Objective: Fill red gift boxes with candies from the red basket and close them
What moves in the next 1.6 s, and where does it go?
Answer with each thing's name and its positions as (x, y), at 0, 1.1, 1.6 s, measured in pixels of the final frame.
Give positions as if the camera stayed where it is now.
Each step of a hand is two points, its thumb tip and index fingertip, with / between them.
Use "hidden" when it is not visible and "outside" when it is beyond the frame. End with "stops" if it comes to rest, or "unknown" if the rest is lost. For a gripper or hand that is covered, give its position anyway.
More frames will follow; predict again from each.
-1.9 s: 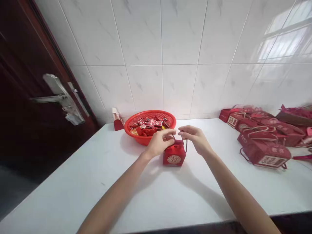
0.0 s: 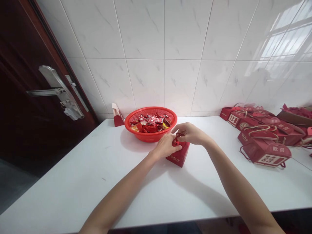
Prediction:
red gift box with cord handles: (178, 151) (180, 149) (198, 151)
left hand: (180, 146)/(175, 145) (184, 145)/(180, 142) (179, 136)/(180, 138)
right hand: (180, 139)/(173, 135) (181, 135)/(176, 130) (204, 132)/(202, 127)

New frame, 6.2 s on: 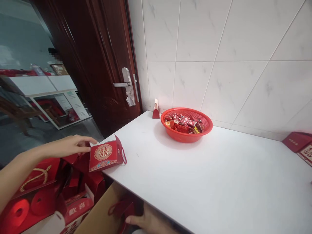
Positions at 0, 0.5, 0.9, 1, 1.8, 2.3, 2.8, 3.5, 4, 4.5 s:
red gift box with gold lettering: (126, 215) (122, 208) (116, 196) (137, 177) (181, 156) (190, 158) (187, 156) stops
red gift box with round gold emblem: hidden hidden hidden hidden (116, 157) (113, 156) (128, 142) (143, 128) stops
right hand: (125, 228)/(137, 191) (121, 218)/(124, 199) (125, 213)/(149, 160) (134, 203)/(157, 156) (186, 170)/(177, 163) (201, 154)/(196, 149) (198, 148)/(189, 155) (199, 146)/(189, 150) (197, 143)/(191, 149) (193, 148)/(191, 138)

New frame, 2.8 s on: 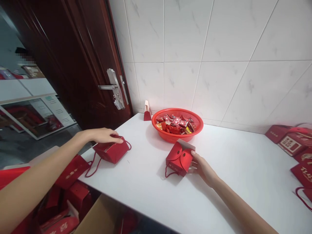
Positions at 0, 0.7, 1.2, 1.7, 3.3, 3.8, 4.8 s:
red gift box with gold lettering: (180, 158) (180, 157) (179, 155) (179, 157) (174, 162) (176, 159) (176, 167)
red gift box with round gold emblem: (113, 152) (134, 131) stops
right hand: (190, 150)/(182, 157) (191, 147)/(182, 152) (189, 144)/(184, 151) (185, 149)/(183, 139) unknown

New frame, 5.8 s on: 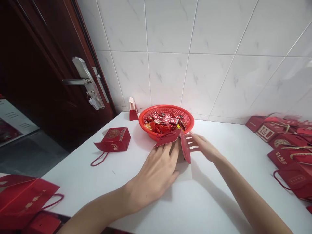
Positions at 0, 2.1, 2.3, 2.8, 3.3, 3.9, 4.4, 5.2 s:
red gift box with gold lettering: (175, 146) (175, 149) (178, 147) (173, 163) (167, 159) stops
handful of red wrapped candies: hidden hidden hidden hidden hidden hidden (168, 121) (178, 117)
right hand: (189, 130)/(182, 138) (188, 134)/(177, 134) (181, 141)/(173, 141) (180, 141)/(177, 141) (187, 157)/(184, 155) (185, 144)/(179, 142) (188, 130)/(186, 131) (176, 119)/(177, 116)

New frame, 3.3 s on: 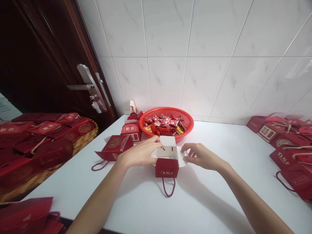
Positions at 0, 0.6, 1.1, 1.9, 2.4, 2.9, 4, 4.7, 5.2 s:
handful of red wrapped candies: hidden hidden (167, 123) (176, 119) (175, 118) (180, 119) (190, 118) (188, 119) (183, 120)
left hand: (160, 158)/(165, 152) (159, 127)/(163, 125) (167, 120)/(166, 122) (174, 121)/(171, 113) (168, 114)/(167, 109) (176, 119)/(174, 115) (160, 129)/(166, 129) (163, 120)/(166, 121) (169, 114)/(168, 113)
right hand: (186, 158)/(183, 156) (183, 144)/(177, 143) (186, 131)/(184, 132) (174, 121)/(175, 118) (181, 119)/(185, 111) (182, 112)/(177, 113) (189, 109)/(189, 111) (187, 109)/(186, 112) (181, 114)/(183, 114)

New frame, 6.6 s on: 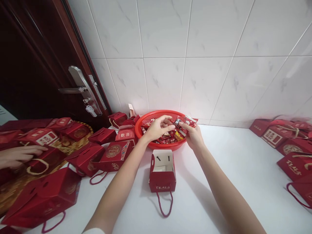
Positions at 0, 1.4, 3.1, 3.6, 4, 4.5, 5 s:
red gift box with gold lettering: (162, 173) (162, 173) (162, 175) (170, 174) (176, 174) (179, 188) (179, 187)
handful of red wrapped candies: (186, 125) (190, 124) (185, 130) (173, 152) (180, 153) (181, 160) (182, 166)
left hand: (174, 127)/(173, 119) (158, 138)/(160, 136) (162, 154)/(157, 160) unknown
right hand: (179, 122)/(181, 119) (182, 122)/(184, 119) (174, 139)/(173, 128) (172, 166)/(161, 151) (178, 173)/(169, 154) (178, 183)/(175, 163) (185, 170)/(184, 166)

